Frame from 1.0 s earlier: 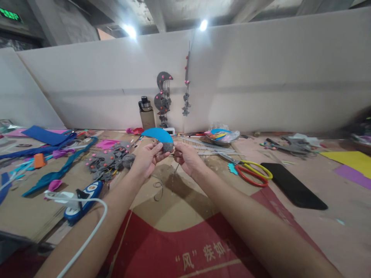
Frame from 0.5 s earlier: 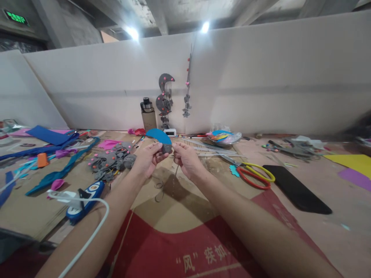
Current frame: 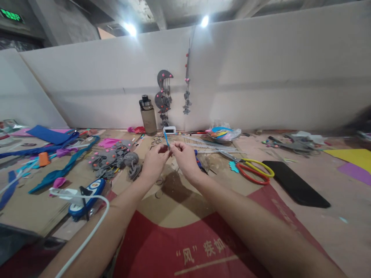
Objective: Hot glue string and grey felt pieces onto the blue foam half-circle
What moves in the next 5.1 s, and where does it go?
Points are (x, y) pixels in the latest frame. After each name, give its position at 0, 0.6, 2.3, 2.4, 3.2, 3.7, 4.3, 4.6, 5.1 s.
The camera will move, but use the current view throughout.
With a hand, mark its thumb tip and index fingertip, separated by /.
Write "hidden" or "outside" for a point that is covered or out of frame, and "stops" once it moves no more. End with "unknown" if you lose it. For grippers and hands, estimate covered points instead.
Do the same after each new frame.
blue foam half-circle: (166, 139) (175, 139) (157, 129) (156, 128) (166, 134) (166, 135) (166, 134) (165, 132) (164, 131)
blue hot glue gun: (198, 158) (198, 158) (194, 142) (195, 138) (178, 146) (178, 146) (178, 145) (179, 145) (181, 143)
grey yarn string: (162, 182) (161, 184) (153, 179) stops
left hand: (173, 151)/(171, 149) (167, 146)/(165, 147) (148, 137)/(146, 137) (148, 137)/(146, 137) (158, 141)/(157, 141) (158, 142)/(157, 141) (156, 141)/(156, 141) (156, 140)/(155, 139) (155, 139)/(153, 139)
right hand: (171, 145)/(170, 148) (170, 147)/(170, 149) (192, 152)/(192, 149) (192, 148)/(193, 140) (178, 157)/(175, 153) (177, 158)/(175, 155) (178, 157)/(176, 154) (178, 156)/(177, 153) (179, 155)/(179, 149)

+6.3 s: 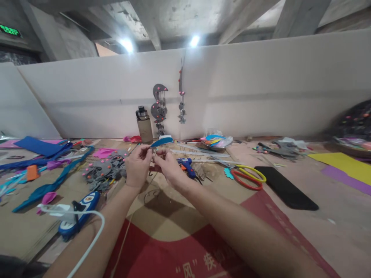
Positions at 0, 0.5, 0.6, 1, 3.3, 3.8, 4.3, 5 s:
blue foam half-circle: (161, 142) (168, 145) (168, 144) (169, 144) (168, 145) (174, 145) (157, 150) (153, 145)
grey yarn string: (152, 185) (163, 186) (163, 185) (163, 185) hidden (166, 184) (163, 189) (173, 181)
left hand: (152, 150)/(152, 148) (157, 149)/(156, 150) (157, 150)/(156, 150) (158, 150)/(156, 150) (159, 153)/(158, 153) (162, 154)/(157, 152) (161, 157)/(161, 159) (163, 153)/(162, 153)
right hand: (154, 155)/(158, 153) (166, 150)/(166, 152) stops

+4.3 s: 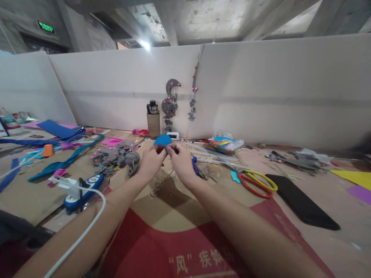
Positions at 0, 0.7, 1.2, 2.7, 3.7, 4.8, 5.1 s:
blue foam half-circle: (163, 141) (160, 135) (141, 134) (150, 140) stops
blue hot glue gun: (195, 164) (195, 164) (195, 164) (178, 145) (173, 150) (177, 150) (185, 149)
grey yarn string: (164, 179) (175, 174) (149, 168) (152, 183) (152, 182) stops
left hand: (166, 149)/(166, 150) (169, 144)/(167, 145) (149, 139)/(147, 140) (160, 147)/(154, 150) (163, 148)/(159, 150) (158, 144)/(155, 147) (160, 144)/(157, 147)
right hand: (168, 147)/(165, 149) (175, 144)/(174, 143) (155, 172)/(152, 177) (175, 153)/(175, 146) (172, 158)/(171, 151) (175, 157)/(175, 150) (180, 154)/(182, 154)

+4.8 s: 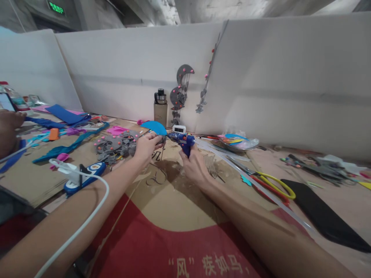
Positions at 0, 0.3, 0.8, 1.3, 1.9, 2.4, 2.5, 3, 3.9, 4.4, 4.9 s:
blue foam half-circle: (155, 128) (157, 128) (170, 129) (170, 129) (171, 129) (172, 130) (173, 130) (172, 130) (174, 134) (179, 135) (187, 136)
blue hot glue gun: (184, 143) (192, 143) (213, 163) stops
grey yarn string: (155, 175) (157, 173) (162, 167) (186, 168) (186, 168) (187, 169) (187, 169) (187, 169) (185, 170) (180, 170) (182, 172)
left hand: (163, 136)/(160, 138) (166, 135)/(162, 138) (175, 139)/(172, 141) (177, 138)/(174, 141) (177, 138)/(170, 140) (178, 139)/(172, 140) (177, 138)/(172, 140) (175, 138)/(174, 139) (174, 140)/(175, 141) (186, 151)/(187, 147) (179, 144)/(177, 144)
right hand: (181, 150)/(181, 143) (186, 148)/(188, 148) (176, 148)/(181, 139) (185, 140)/(186, 142) (186, 140)/(184, 142) (187, 140)/(186, 143) (187, 140)/(185, 143) (187, 139)/(186, 143) (184, 141)/(185, 144) (180, 145)/(178, 147) (182, 145)/(182, 147)

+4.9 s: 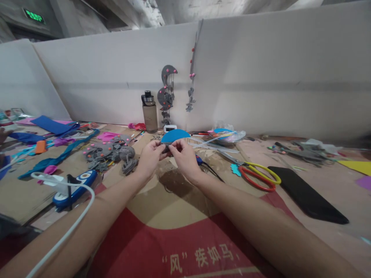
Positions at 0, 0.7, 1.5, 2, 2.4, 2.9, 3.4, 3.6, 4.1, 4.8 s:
blue foam half-circle: (174, 136) (174, 137) (173, 136) (174, 136) (174, 135) (175, 135) (177, 134) (173, 137) (162, 137) (155, 133)
grey yarn string: (173, 171) (174, 172) (172, 171) (173, 169) (174, 169) (173, 169) (176, 168) (175, 168) (172, 168) (165, 153)
left hand: (167, 144)/(166, 145) (165, 142)/(162, 142) (163, 140)/(159, 142) (162, 141)/(159, 141) (161, 142)/(159, 142) (161, 140)/(161, 139) (168, 145)/(162, 146) (172, 151)/(168, 146) (168, 146)/(165, 148) (162, 140)/(160, 143)

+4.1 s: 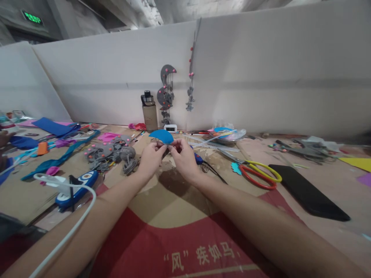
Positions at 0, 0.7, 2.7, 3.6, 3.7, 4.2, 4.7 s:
blue foam half-circle: (162, 137) (155, 133) (150, 128) (156, 133) stops
blue hot glue gun: (198, 159) (198, 159) (189, 146) (184, 142) stops
grey yarn string: (173, 168) (165, 153) (165, 191) (164, 189) stops
left hand: (168, 146)/(166, 148) (163, 140)/(160, 143) (159, 135)/(159, 138) (164, 142)/(162, 147) (165, 142)/(163, 147) (166, 142)/(163, 147) (162, 140)/(161, 144)
right hand: (170, 145)/(172, 144) (170, 147)/(171, 148) (190, 151)/(190, 149) (183, 151)/(182, 142) stops

